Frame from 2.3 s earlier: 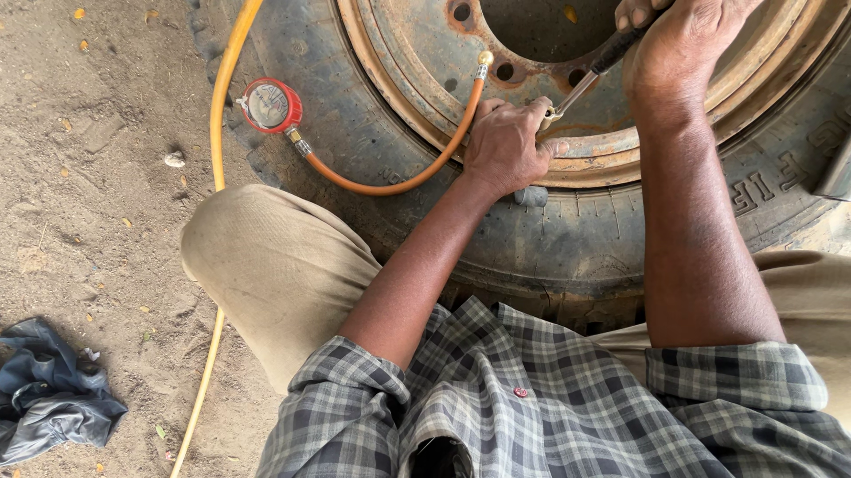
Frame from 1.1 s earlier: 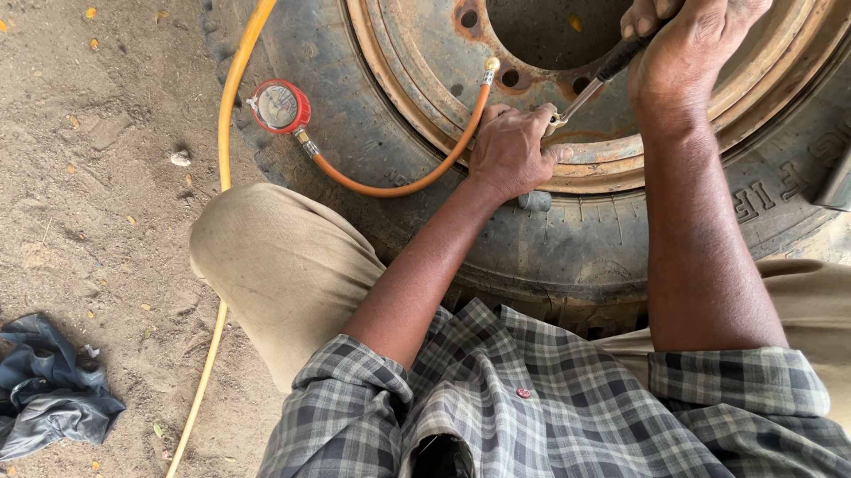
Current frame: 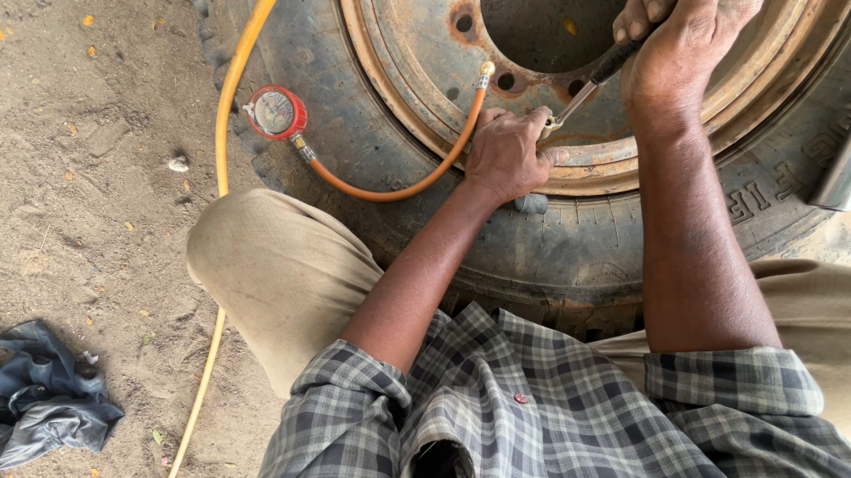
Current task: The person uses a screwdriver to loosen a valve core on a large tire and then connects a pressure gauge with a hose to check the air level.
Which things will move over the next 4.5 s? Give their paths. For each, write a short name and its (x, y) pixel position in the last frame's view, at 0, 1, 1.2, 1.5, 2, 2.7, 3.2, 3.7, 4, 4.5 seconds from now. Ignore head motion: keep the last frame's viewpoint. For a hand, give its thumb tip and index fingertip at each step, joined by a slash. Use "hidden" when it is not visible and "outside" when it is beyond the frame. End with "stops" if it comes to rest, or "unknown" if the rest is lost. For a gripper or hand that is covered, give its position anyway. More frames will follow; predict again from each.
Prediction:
right hand: outside/(667, 18) outside/(667, 17) outside/(670, 13) outside/(666, 14) outside/(672, 2) outside/(672, 2) outside/(665, 15) outside/(671, 2) outside/(667, 16) outside/(667, 13)

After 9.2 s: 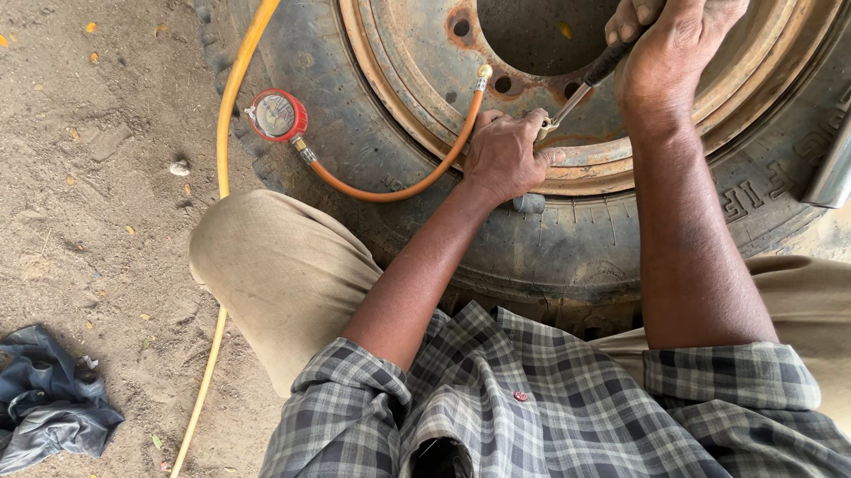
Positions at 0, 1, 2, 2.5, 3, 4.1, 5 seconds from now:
black-handled air inflator chuck on yellow hose: (596, 74) hidden (594, 247) stops
red pressure gauge with orange hose: (278, 116) (278, 116) (316, 120) (370, 115) (486, 229) (537, 252) (541, 276)
left hand: (563, 159)/(540, 114) (555, 158)/(542, 106) (324, 166)/(325, 88) (382, 174)/(373, 72) (436, 197)/(503, 191) (505, 220)/(562, 218) (514, 241)/(556, 244)

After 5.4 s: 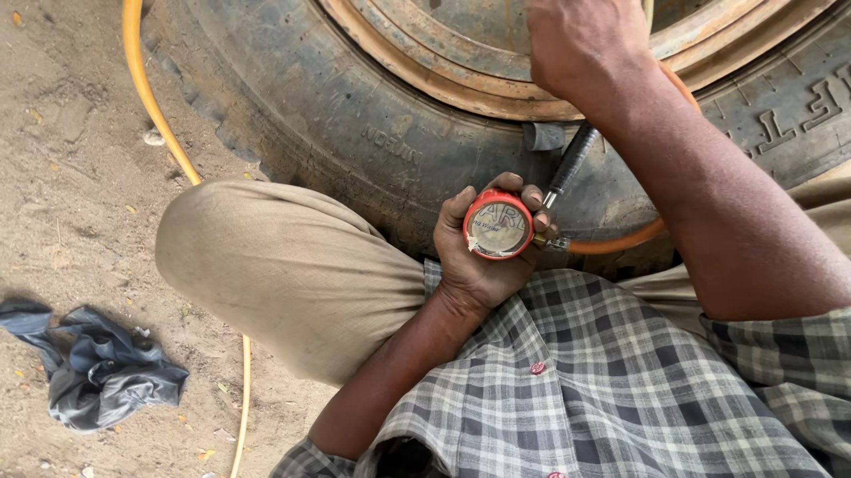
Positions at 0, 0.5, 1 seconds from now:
red pressure gauge with orange hose: (499, 226) (420, 216) (196, 141)
left hand: (463, 188)/(508, 189) (369, 167)/(431, 167) (155, 85)/(197, 99)
right hand: (557, 41)/(559, 35) (556, 34)/(578, 25) (547, 116)/(626, 67)

